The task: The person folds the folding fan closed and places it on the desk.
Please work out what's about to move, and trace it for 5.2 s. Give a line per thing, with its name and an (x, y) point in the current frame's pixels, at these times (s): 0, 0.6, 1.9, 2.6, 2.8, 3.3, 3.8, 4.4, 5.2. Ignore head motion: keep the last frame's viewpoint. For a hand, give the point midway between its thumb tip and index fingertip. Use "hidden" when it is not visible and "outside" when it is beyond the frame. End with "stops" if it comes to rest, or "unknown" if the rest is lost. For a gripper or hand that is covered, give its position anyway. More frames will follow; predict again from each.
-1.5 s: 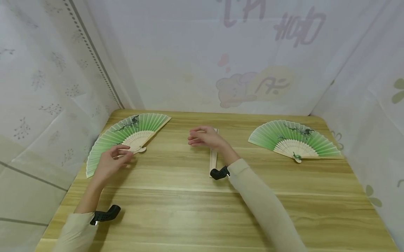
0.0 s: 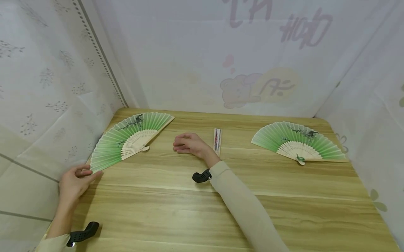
green bamboo folding fan: (131, 137) (131, 137) (132, 137) (131, 137) (131, 137) (131, 137) (131, 137) (132, 135) (156, 121)
left hand: (88, 170) (84, 173) (84, 172) (84, 172) (84, 172) (84, 172) (84, 173) (85, 174) (104, 154)
right hand: (170, 140) (170, 140) (159, 139) (150, 140) (149, 139) (145, 138) (144, 139) (147, 139) (169, 132)

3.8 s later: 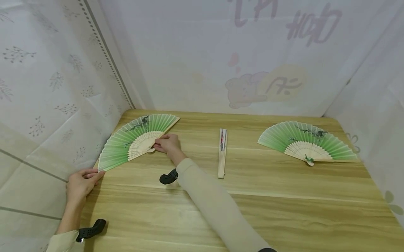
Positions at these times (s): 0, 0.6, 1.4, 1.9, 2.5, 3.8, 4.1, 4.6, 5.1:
green bamboo folding fan: (138, 138) (139, 136) (162, 122) (189, 116) (219, 115) (230, 113) (228, 113) stops
left hand: (93, 173) (94, 174) (112, 155) (137, 139) (163, 125) (174, 122) stops
right hand: (150, 140) (153, 140) (175, 133) (200, 130) (227, 136) (240, 137) (238, 135) (235, 135) (235, 135)

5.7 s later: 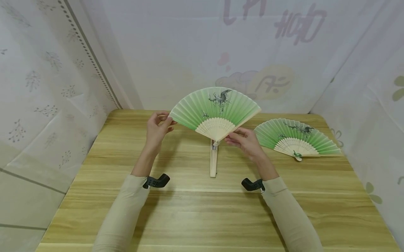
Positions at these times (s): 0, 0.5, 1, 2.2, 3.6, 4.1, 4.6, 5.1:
green bamboo folding fan: (216, 114) (214, 118) (214, 121) (212, 126) (213, 131) stops
left hand: (165, 116) (170, 113) (175, 111) (184, 107) (195, 108) stops
right hand: (224, 134) (222, 136) (220, 137) (215, 142) (211, 147) stops

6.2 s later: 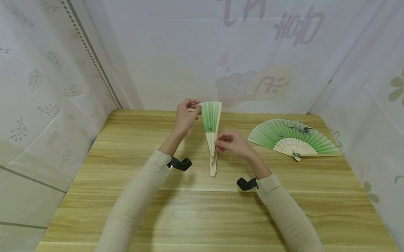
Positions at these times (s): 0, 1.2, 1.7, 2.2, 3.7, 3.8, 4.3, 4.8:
left hand: (195, 105) (198, 107) (200, 110) (199, 110) (200, 111) (199, 111) (199, 110) (200, 130)
right hand: (210, 144) (209, 147) (210, 146) (210, 145) (209, 143) (209, 143) (206, 142) (205, 138)

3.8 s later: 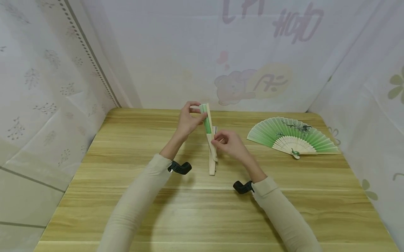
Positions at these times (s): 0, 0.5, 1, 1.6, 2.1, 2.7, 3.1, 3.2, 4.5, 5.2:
green bamboo folding fan: (210, 132) (208, 131) (206, 129) (202, 134) (198, 137) (193, 141) (191, 144) (190, 145) (188, 149) (187, 149)
left hand: (198, 109) (198, 108) (198, 129) (194, 136) (190, 142) (184, 146) (182, 150) (182, 151) (179, 153) (176, 153)
right hand: (208, 141) (205, 141) (204, 136) (199, 143) (195, 144) (190, 147) (187, 150) (187, 151) (185, 154) (185, 154)

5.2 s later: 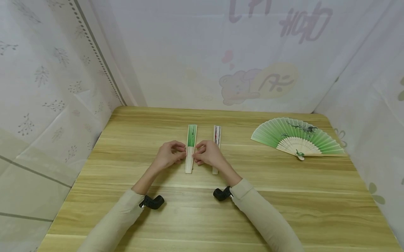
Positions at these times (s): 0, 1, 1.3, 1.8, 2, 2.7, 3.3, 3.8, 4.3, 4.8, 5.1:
left hand: (180, 151) (195, 145) (203, 142) (224, 138) (229, 138) (247, 138) (249, 137) (248, 136) (249, 138) stops
right hand: (189, 153) (216, 142) (227, 140) (247, 140) (252, 140) (279, 143) (305, 156) (313, 161) (314, 162) (312, 157) (310, 154)

